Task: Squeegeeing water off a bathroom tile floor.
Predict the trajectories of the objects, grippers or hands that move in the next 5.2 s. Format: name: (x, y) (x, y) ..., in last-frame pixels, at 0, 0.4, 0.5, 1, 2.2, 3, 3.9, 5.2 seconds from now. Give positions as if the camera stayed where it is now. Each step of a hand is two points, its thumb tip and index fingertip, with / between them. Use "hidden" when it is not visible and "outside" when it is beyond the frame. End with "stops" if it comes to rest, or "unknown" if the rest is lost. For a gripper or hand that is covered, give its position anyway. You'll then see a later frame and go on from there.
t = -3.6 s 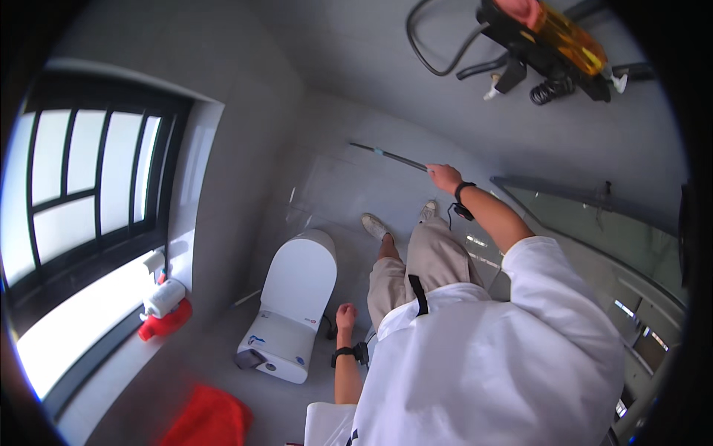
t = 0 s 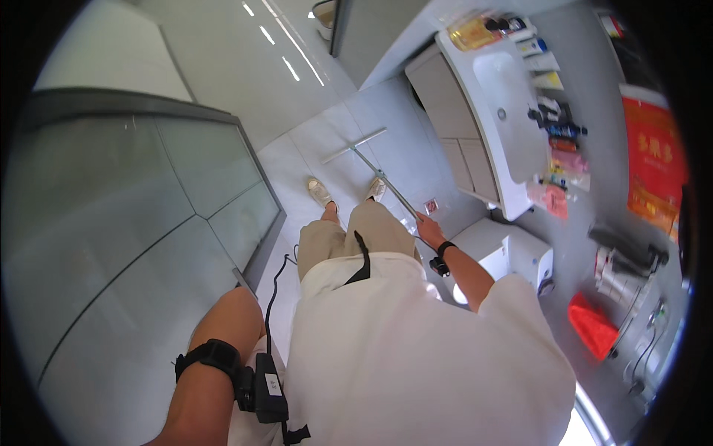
long-handled floor squeegee: (379, 174) (362, 149) (353, 147) (416, 189) (414, 229) (412, 255) (454, 271) (393, 261)
right hand: (417, 221)/(417, 214) (395, 190)/(391, 183) (390, 186)/(384, 178) (444, 241)/(441, 231) (437, 267)/(437, 263) (428, 289)/(428, 283) (468, 310)/(467, 306) (355, 301)/(355, 299)

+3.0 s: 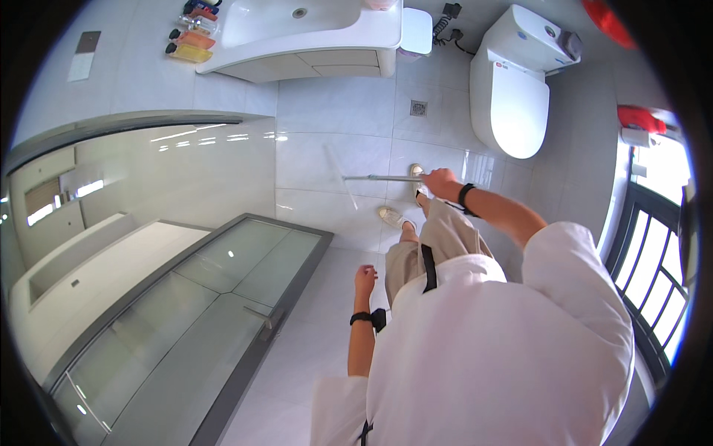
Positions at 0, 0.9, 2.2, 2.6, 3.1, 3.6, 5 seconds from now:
long-handled floor squeegee: (373, 177) (440, 140) (391, 193) (395, 193) (367, 150) (329, 155) (399, 152)
left hand: (370, 270)/(371, 268) (334, 232)/(334, 229) (236, 215)/(237, 211) (139, 138)/(128, 126) (76, 102)/(72, 90) (61, 114)/(61, 106) (56, 117)/(54, 112)
right hand: (430, 185)/(425, 180) (501, 158)/(498, 155) (390, 257)/(394, 254) (392, 245)/(397, 243) (359, 190)/(360, 194) (315, 199)/(321, 199) (382, 212)/(385, 206)

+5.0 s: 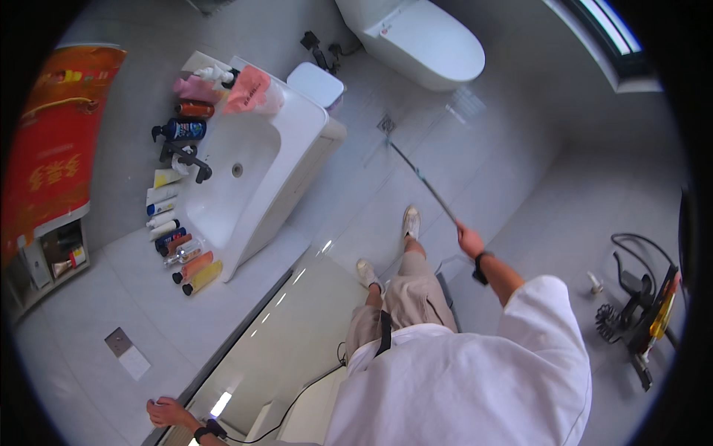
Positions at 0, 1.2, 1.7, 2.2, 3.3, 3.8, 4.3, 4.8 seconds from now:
long-handled floor squeegee: (419, 174) (393, 231) (383, 255) (385, 258) (380, 262) (392, 254) (385, 260) (382, 265)
left hand: (154, 404)/(148, 402) (165, 385)/(163, 391) outside (153, 435)/(156, 445) stops
right hand: (458, 227)/(455, 220) (424, 251)/(427, 256) (409, 274)/(412, 276) (422, 278)/(421, 267) (411, 278)/(414, 272) (415, 279)/(417, 272) stops

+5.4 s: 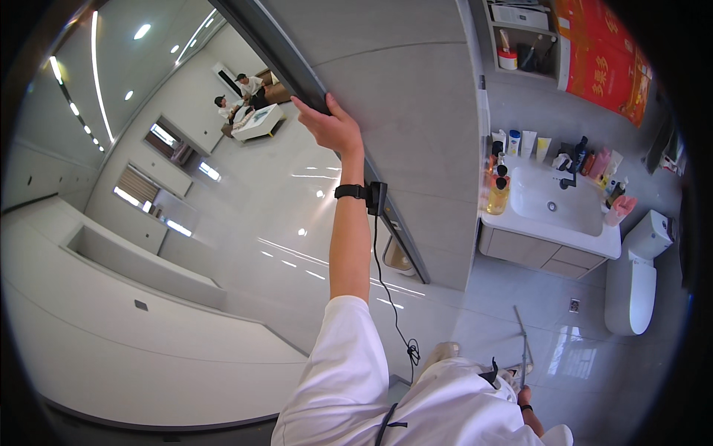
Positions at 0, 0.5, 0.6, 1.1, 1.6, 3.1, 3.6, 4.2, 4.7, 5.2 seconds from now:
long-handled floor squeegee: (525, 355) (525, 354) (529, 355) (528, 355) (523, 354) (546, 370) (544, 368) (533, 363) (548, 361) (540, 364)
right hand: (523, 386)/(521, 388) (524, 389)/(524, 387) (524, 389)/(524, 387) (522, 389)/(524, 387) (526, 388)/(527, 387) (536, 408)/(538, 405) (532, 400)/(536, 398) (521, 393)/(523, 393) (537, 393)/(538, 392) (538, 395)/(542, 393)

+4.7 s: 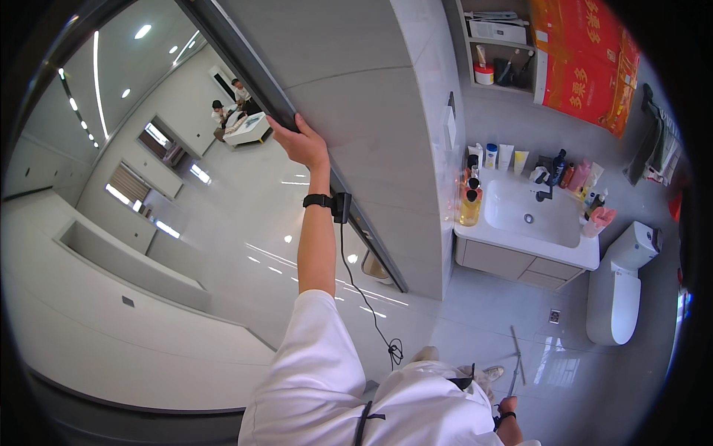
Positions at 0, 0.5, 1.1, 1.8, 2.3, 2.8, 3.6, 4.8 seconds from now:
long-handled floor squeegee: (516, 370) (507, 372) (496, 380) (547, 335) (551, 318) (559, 332) (565, 326) (579, 373)
left hand: (300, 116)/(269, 118) (293, 119)/(262, 121) (292, 121)/(260, 122) (247, 111)/(225, 114) (384, 138)/(338, 126) (389, 149)/(338, 124) (393, 153)/(345, 129) (446, 172)/(413, 151)
right hand: (506, 401)/(507, 400) (506, 403)/(510, 401) (493, 405)/(491, 407) (521, 371)/(517, 378) (540, 368)/(539, 371) (556, 379)/(556, 374) (549, 378)/(549, 376) (546, 383)/(549, 386)

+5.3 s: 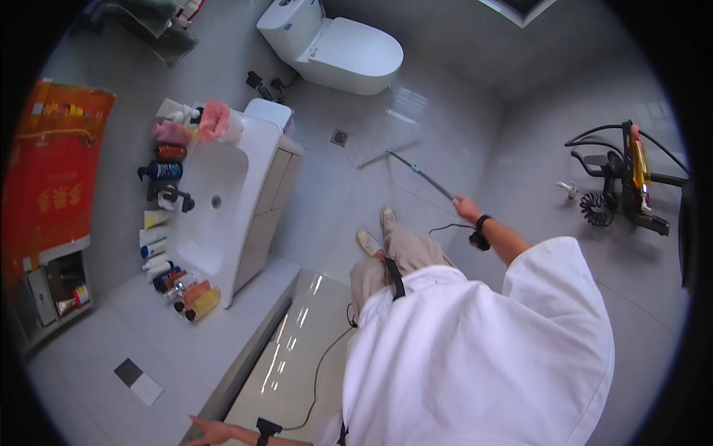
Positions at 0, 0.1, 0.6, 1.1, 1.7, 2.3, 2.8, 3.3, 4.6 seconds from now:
long-handled floor squeegee: (416, 168) (433, 169) (464, 103) (468, 58) (448, 67) (435, 154) (488, 130) (477, 136) (346, 186)
left hand: (191, 427)/(189, 444) (202, 410)/(200, 436) (379, 312)/(362, 309) (410, 271)/(398, 269) (451, 295)/(441, 294) (410, 292)/(405, 289) (427, 294)/(422, 291) (426, 288)/(420, 285) (435, 280)/(428, 279)
right hand: (454, 202)/(456, 195) (476, 192)/(478, 185) (501, 92)/(501, 92) (506, 46)/(506, 47) (459, 84)/(458, 86) (452, 152)/(452, 154) (531, 123)/(529, 120) (525, 137)/(521, 133) (379, 161)/(380, 162)

